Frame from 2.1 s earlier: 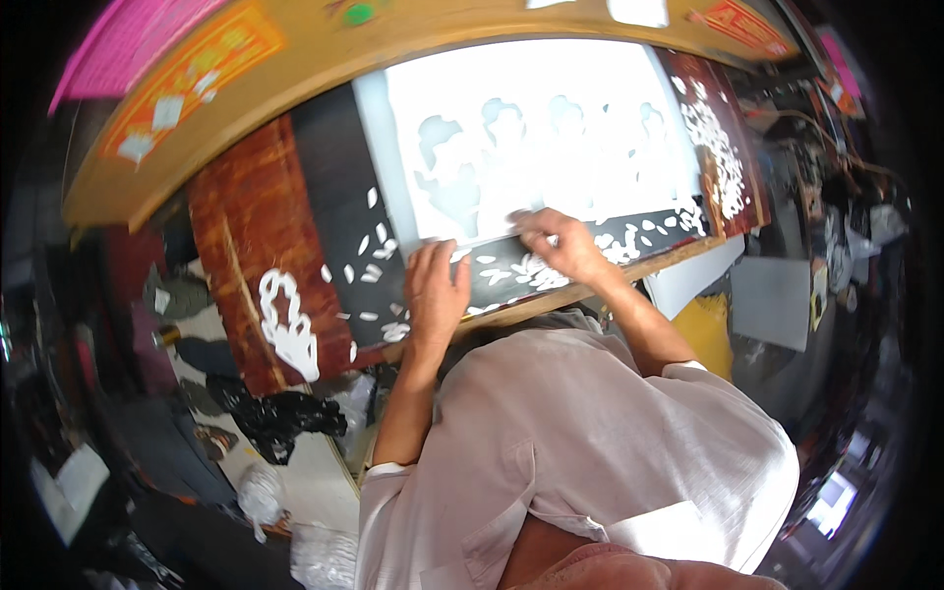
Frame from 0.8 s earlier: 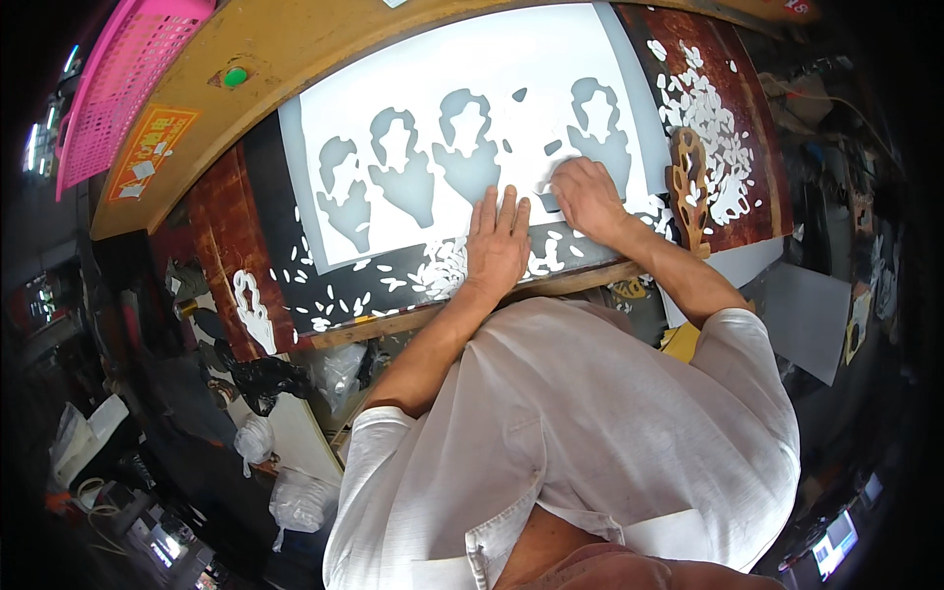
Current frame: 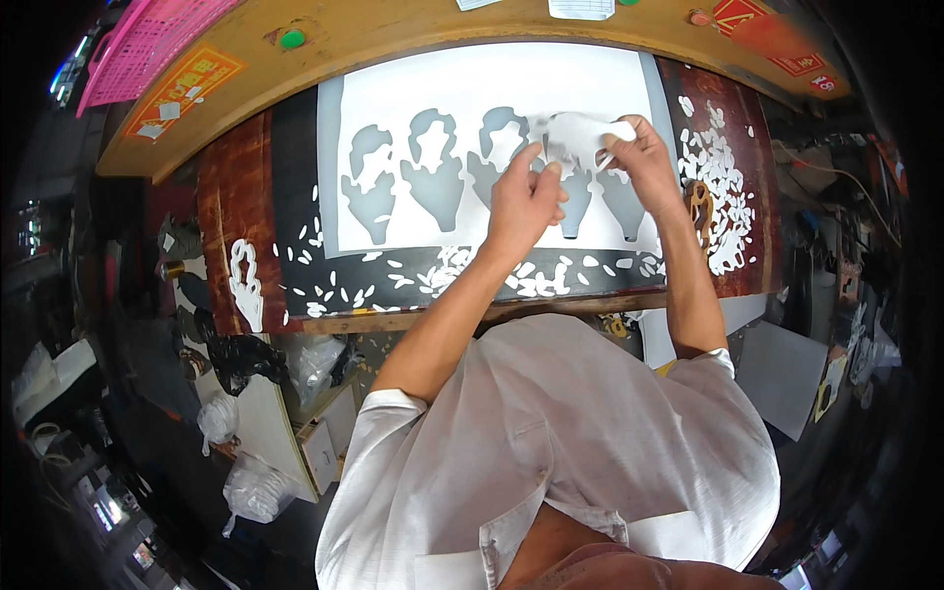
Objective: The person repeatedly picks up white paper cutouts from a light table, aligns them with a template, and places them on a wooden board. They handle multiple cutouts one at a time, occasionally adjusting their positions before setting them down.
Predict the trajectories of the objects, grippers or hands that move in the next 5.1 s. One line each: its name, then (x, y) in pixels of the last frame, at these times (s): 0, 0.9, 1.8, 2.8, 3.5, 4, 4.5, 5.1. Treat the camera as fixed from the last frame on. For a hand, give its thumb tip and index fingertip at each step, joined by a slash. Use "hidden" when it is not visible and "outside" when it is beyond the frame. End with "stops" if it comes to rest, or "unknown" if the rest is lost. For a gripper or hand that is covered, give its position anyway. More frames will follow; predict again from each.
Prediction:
white paper cutout: (583, 140) (594, 154) (633, 202) (297, 176) (184, 236) (231, 299) (246, 286) (253, 284)
left hand: (558, 173)/(546, 161) (459, 159)/(467, 179) (543, 155)/(553, 155) (431, 254)/(436, 255) (318, 317)/(330, 311) (304, 328)/(303, 322) (275, 316)/(256, 308) (282, 310)/(263, 304)
right hand: (604, 136)/(605, 124) (634, 143)/(625, 142) (656, 207)/(647, 196) (341, 122)/(334, 118) (183, 207)/(181, 208) (272, 309)/(252, 312) (251, 232)/(258, 223) (264, 232)/(268, 216)

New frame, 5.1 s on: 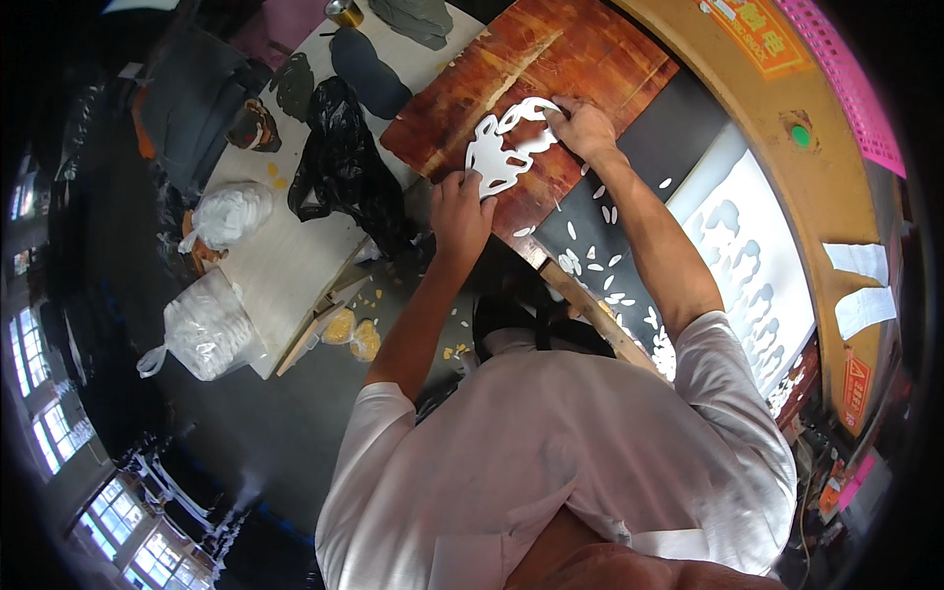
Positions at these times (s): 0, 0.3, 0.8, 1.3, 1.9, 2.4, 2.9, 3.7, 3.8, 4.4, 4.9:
brown cutting die: (751, 419) (751, 419) (751, 419) (751, 413) (755, 414) (753, 407) (769, 402) (717, 244) (717, 243) (710, 257) (708, 261)
white paper cutout: (504, 150) (490, 133) stops
large white paper sheet: (752, 273) (752, 273) (752, 273) (741, 286) (728, 316) (697, 298) (701, 299) (705, 312) stops
red-brown wooden sliding board with cutting mat: (664, 229) (664, 229) (664, 229) (664, 229) (664, 229) (664, 229) (664, 229) (664, 229) (664, 229) (649, 250) (642, 252)
left hand: (488, 199)/(476, 173) (467, 188)/(454, 163) (614, 252)/(606, 223) (674, 324)/(695, 311) (648, 406)/(663, 392) (693, 340)/(711, 322) (704, 349)/(720, 334) (652, 276)/(664, 256) (652, 278)/(664, 258) (630, 284)/(634, 272) (622, 285)/(604, 279)
right hand: (544, 113)/(553, 102) (547, 120)/(545, 111) (719, 403)/(722, 397) (727, 418)/(744, 418) (734, 424)/(748, 416) (732, 411)/(743, 410) (753, 414)/(759, 404) (689, 261)/(705, 257) (687, 262)/(704, 257) (719, 316)/(730, 310) (684, 293)/(706, 287)

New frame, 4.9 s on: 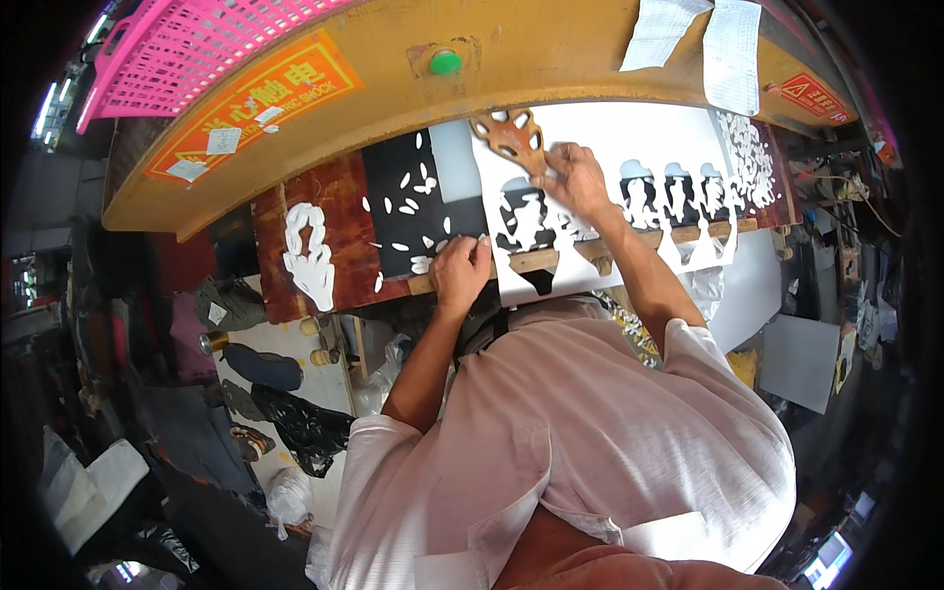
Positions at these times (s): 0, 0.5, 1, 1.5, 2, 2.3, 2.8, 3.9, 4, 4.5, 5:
brown cutting die: (513, 143) (508, 133) hidden hidden hidden hidden (520, 245) (642, 241) (643, 243) (588, 250) (613, 290)
red-brown wooden sliding board with cutting mat: (524, 199) (522, 195) (564, 198) (558, 219) (552, 216) (554, 224) (568, 294) (568, 294) (568, 294) (568, 294) (625, 340)
left hand: (485, 241)/(474, 253) (484, 236)/(474, 251) (462, 224)/(456, 233) (449, 225)/(443, 229) (455, 221)/(448, 236) (461, 244)/(457, 255) (497, 290)/(519, 310) (556, 306)/(546, 291) (566, 301)/(557, 283) (520, 303)/(521, 286) (525, 378)/(521, 370)
right hand: (537, 182)/(546, 156) (554, 169)/(556, 149) (668, 177)/(670, 162) (679, 209)/(679, 198) (653, 205)/(655, 204) (660, 222)/(662, 219) (518, 294)/(516, 257) (640, 275)/(642, 234) (645, 282)/(645, 242) (605, 293)/(591, 272) (710, 313)/(716, 291)

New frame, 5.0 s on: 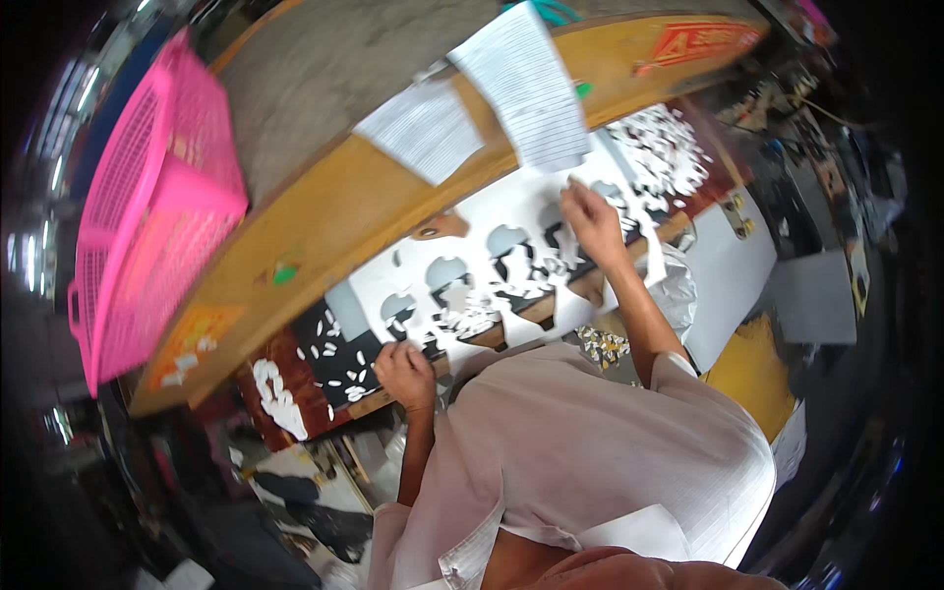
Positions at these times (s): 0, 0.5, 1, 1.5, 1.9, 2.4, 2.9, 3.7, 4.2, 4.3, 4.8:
brown cutting die: (438, 226) (458, 296) (477, 364) (495, 425) (564, 417) (577, 430) (627, 470) (625, 491) (624, 502) (611, 505) (703, 521)
red-brown wooden sliding board with cutting mat: (479, 273) (545, 408) (535, 430) (547, 509) (547, 509) (547, 509) (615, 524) (599, 500) (601, 526) (607, 537) (607, 537)
left hand: (410, 354)/(404, 347) (439, 432)/(434, 436) (444, 445)/(440, 448) (510, 482)/(514, 484) (546, 484)/(542, 496) (552, 484)/(548, 488) (579, 514)/(575, 513) (578, 517)/(571, 519) (613, 555)/(608, 557) (620, 549)/(616, 552) (632, 567)/(626, 575)
right hand: (568, 204)/(572, 183) (583, 385)/(582, 367) (586, 396)/(585, 373) (531, 456)/(512, 430) (576, 427)/(559, 392) (595, 453)/(583, 443) (693, 456)/(699, 430) (651, 489)/(651, 481) (645, 521)/(649, 505) (624, 527)/(622, 516) (708, 532)/(711, 513)

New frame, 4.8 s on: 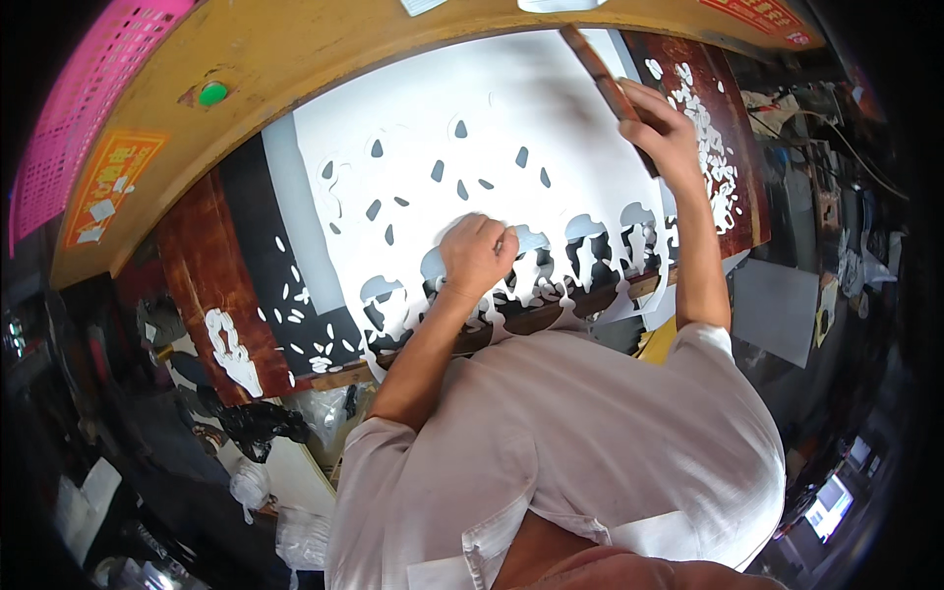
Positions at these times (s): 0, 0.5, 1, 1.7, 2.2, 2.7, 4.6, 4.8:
brown cutting die: (608, 96) (733, 239) (591, 112) (556, 115) (570, 118) hidden (638, 201) (677, 198)
red-brown wooden sliding board with cutting mat: (472, 195) (472, 195) (472, 195) (472, 195) (503, 196) (529, 269) (543, 327) (543, 327)
left hand: (506, 227)/(496, 240) (632, 295)/(640, 273) (562, 198)/(546, 159) (418, 290)/(418, 277) (384, 283)/(388, 280) (398, 281)/(396, 282) (577, 305)/(571, 309) (577, 303)/(569, 307)
right hand: (625, 131)/(621, 95) (755, 264)/(738, 226) (595, 152)/(601, 125) (555, 163)/(555, 138) (656, 184)/(658, 169) (647, 234)/(667, 204) (649, 246)/(648, 209) (681, 237)/(685, 197)

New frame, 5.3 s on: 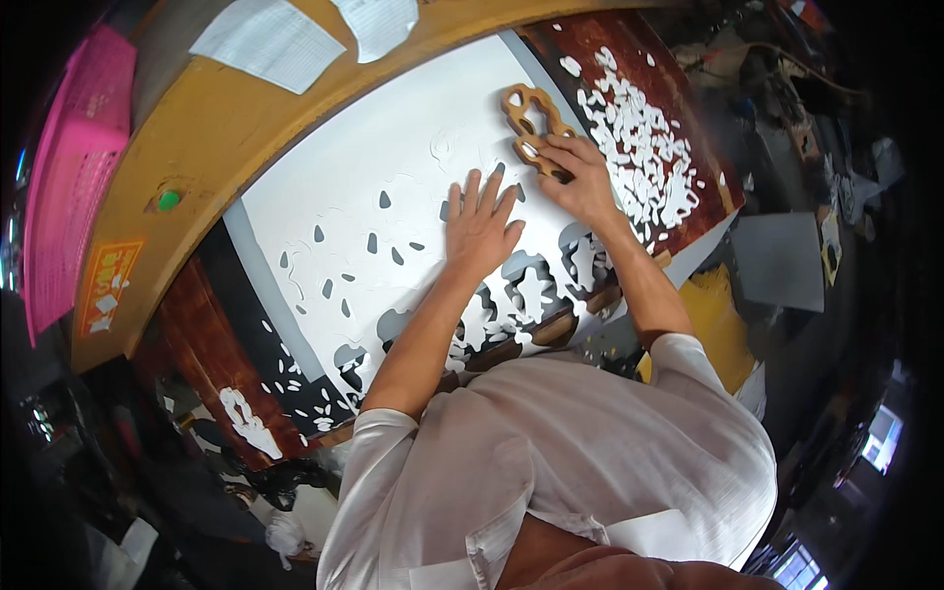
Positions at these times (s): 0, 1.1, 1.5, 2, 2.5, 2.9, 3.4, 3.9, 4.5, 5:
brown cutting die: (538, 133) (580, 177) (580, 177) (580, 177) (580, 177) (618, 282) (746, 319) (719, 317) (680, 292) (680, 302)
red-brown wooden sliding board with cutting mat: (435, 229) (499, 271) (506, 296) (492, 276) (498, 310) (508, 342) stops
left hand: (521, 221)/(512, 187) (505, 325)/(503, 317) (499, 308)/(493, 306) (500, 305)/(496, 300) (549, 362)/(542, 352) (609, 359)/(611, 341) (614, 374)/(618, 356) stops
right hand: (543, 176)/(542, 150) (591, 240)/(605, 203) (582, 272)/(607, 229) (576, 267)/(581, 264) (615, 286)/(620, 261) (605, 304)/(613, 270) (765, 312)/(743, 290) (745, 309)/(721, 292) (667, 310)/(669, 282) (666, 358)/(667, 346)

